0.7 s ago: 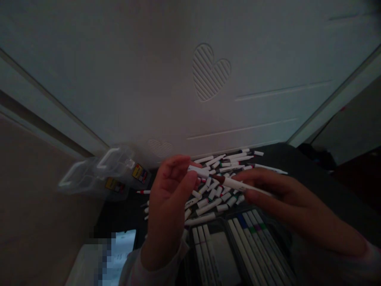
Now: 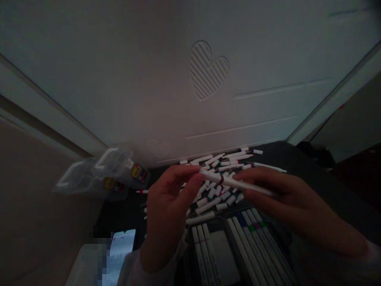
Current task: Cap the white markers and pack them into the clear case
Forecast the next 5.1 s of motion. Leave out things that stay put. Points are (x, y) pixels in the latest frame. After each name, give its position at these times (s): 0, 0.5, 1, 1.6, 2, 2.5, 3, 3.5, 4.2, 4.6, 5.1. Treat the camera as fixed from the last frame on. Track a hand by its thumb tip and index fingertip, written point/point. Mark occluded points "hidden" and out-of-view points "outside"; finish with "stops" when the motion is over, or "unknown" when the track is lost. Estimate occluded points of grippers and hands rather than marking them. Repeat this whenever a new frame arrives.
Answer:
white marker with brown band: (245, 187) (248, 190) (248, 195) (254, 213) (252, 223) (249, 204) (252, 208) (251, 216) (259, 196) (263, 186) (233, 187)
white marker cap: (211, 176) (212, 178) (213, 185) (219, 216) (223, 229) (231, 203) (234, 197) (239, 206) (250, 202) (288, 162) (262, 171)
left hand: (201, 175)/(200, 173) (198, 180)/(198, 174) (201, 185)/(203, 180) (211, 226)/(211, 218) (211, 258)/(216, 241) (227, 214)/(228, 198) (233, 211)/(227, 190) (242, 217)/(247, 203) (248, 217)/(247, 193) (253, 212)/(241, 195) (233, 197)/(225, 210)
right hand: (244, 194)/(230, 181) (248, 200)/(234, 186) (247, 203)/(234, 190) (258, 223)/(249, 214) (263, 233)/(253, 227) (237, 208)/(221, 198) (234, 210)/(229, 215) (228, 223)/(217, 221) (246, 197)/(244, 224) (293, 147)/(277, 166) (269, 159)/(259, 168)

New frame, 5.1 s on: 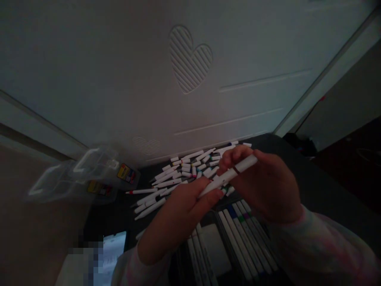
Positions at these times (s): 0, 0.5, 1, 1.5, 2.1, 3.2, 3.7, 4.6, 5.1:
white marker with brown band: (219, 182) (207, 191) (206, 196) (209, 207) (209, 203) (228, 205) (203, 191) (208, 196) (209, 197)
white marker cap: (246, 164) (240, 176) (242, 183) (247, 200) (245, 194) (257, 199) (235, 179) (242, 185) (243, 187)
left hand: (220, 192)/(212, 205) (213, 198)/(202, 206) (215, 202)/(197, 203) (221, 215)/(196, 217) (218, 211)/(198, 209) (235, 215)/(216, 211) (212, 198)/(200, 192) (217, 202)/(200, 203) (218, 203)/(200, 206)
right hand: (252, 152)/(243, 161) (249, 170)/(244, 170) (251, 183)/(244, 180) (259, 204)/(244, 196) (262, 176)/(240, 171) (233, 171)/(229, 173) (243, 183)/(231, 170) (243, 192)/(237, 186) (245, 194)/(241, 189)

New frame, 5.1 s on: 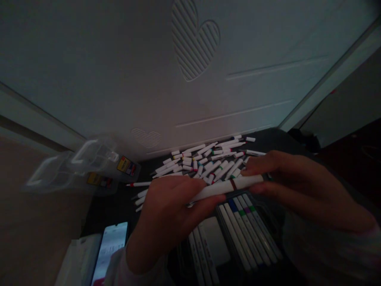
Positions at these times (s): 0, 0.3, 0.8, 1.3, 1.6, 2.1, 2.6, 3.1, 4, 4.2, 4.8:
white marker with brown band: (211, 191) (210, 190) (218, 195) (236, 203) (237, 203) (236, 206) (238, 207) (238, 207) (202, 181) (206, 183) (208, 186)
white marker cap: (248, 181) (247, 180) (259, 188) (272, 198) (272, 199) (272, 201) (273, 201) (276, 205) (236, 166) (242, 170) (243, 176)
left hand: (221, 197)/(201, 200) (221, 196)/(202, 198) (231, 203)/(209, 200) (242, 213)/(220, 208) (244, 213)/(222, 209) (243, 215)/(222, 214) (243, 217)/(223, 215) (244, 214)/(225, 213) (210, 184)/(201, 188) (216, 189)/(201, 190) (216, 192)/(202, 193)
right hand: (250, 189)/(246, 183) (249, 189)/(244, 182) (290, 178)/(252, 158) (259, 147)/(241, 161) (254, 153)/(236, 163) (246, 160)/(229, 172) (243, 160)/(225, 172) (253, 154)/(229, 171) (250, 180)/(235, 155) (248, 180)/(235, 168) (249, 183)/(237, 175)

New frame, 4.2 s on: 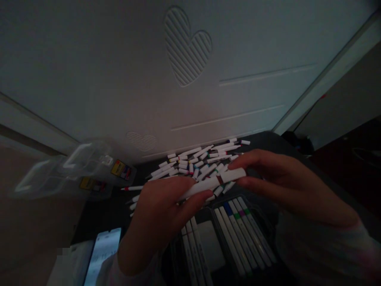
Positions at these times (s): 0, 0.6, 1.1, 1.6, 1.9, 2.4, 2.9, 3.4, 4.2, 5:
white marker with brown band: (199, 188) (201, 191) (216, 199) (229, 207) (231, 211) (234, 211) (237, 209) (217, 195) (203, 194) (215, 195)
white marker cap: (233, 175) (235, 181) (250, 192) (256, 202) (258, 205) (261, 202) (272, 199) (252, 187) (242, 178) (243, 181)
left hand: (208, 193)/(195, 195) (209, 197)/(196, 198) (224, 208)/(207, 204) (236, 214)/(217, 212) (239, 218)/(218, 221) (239, 222)/(219, 224) (239, 218)/(217, 220) (227, 199)/(213, 209) (211, 198)/(207, 209) (211, 194)/(204, 218)
right hand: (239, 184)/(227, 173) (241, 187)/(229, 180) (259, 166)/(234, 158) (248, 158)/(231, 169) (247, 159)/(232, 174) (246, 158)/(232, 179) (244, 152)/(232, 176) (280, 132)/(251, 143) (247, 186)/(234, 173) (245, 186)/(236, 180)

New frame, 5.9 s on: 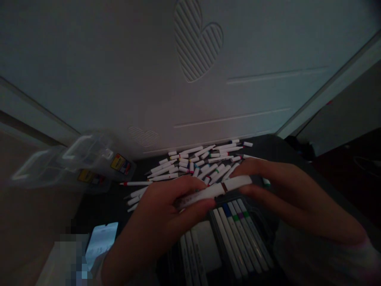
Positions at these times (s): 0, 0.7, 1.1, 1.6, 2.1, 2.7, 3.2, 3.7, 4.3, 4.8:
white marker cap: (238, 183) (239, 184) (240, 185) (244, 187) (246, 189) (258, 171) (251, 170) (245, 172) (242, 173) (238, 177)
left hand: (212, 203)/(208, 198) (210, 204)/(207, 189) (209, 205)/(208, 193) (210, 205)/(210, 193) (212, 207)/(213, 196) (206, 203)/(206, 191) (207, 203)/(205, 191) (208, 204)/(205, 192) (204, 198)/(204, 186) (205, 197)/(204, 187)
right hand: (241, 189)/(232, 185) (242, 192)/(231, 185) (243, 191)/(231, 186) (244, 197)/(234, 182) (242, 203)/(235, 187) (258, 175)/(255, 168) (255, 162)/(248, 164) (247, 162)/(242, 166) (249, 167)/(243, 166) (245, 177)/(240, 171)

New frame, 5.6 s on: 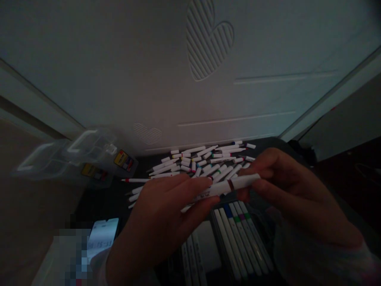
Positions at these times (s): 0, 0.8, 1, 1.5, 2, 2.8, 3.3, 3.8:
white marker with brown band: (211, 191) (211, 192) (213, 192) (243, 205) (248, 211) (215, 189) (224, 181) (247, 198)
white marker cap: (246, 181) (249, 181) (249, 183) (266, 200) (270, 203) (246, 178) (261, 165) (262, 162)
left hand: (212, 199)/(211, 188) (214, 200)/(211, 186) (215, 200)/(213, 187) (234, 217)/(233, 205) (234, 220)/(238, 210) (220, 195)/(215, 187) (217, 195)/(218, 184) (251, 230)/(227, 232)
right hand: (249, 184)/(249, 179) (257, 194)/(244, 175) (268, 184)/(249, 164) (267, 159)/(237, 169) (266, 155)/(235, 177) (257, 163)/(242, 163) (257, 166)/(252, 165) (261, 157)/(253, 153)

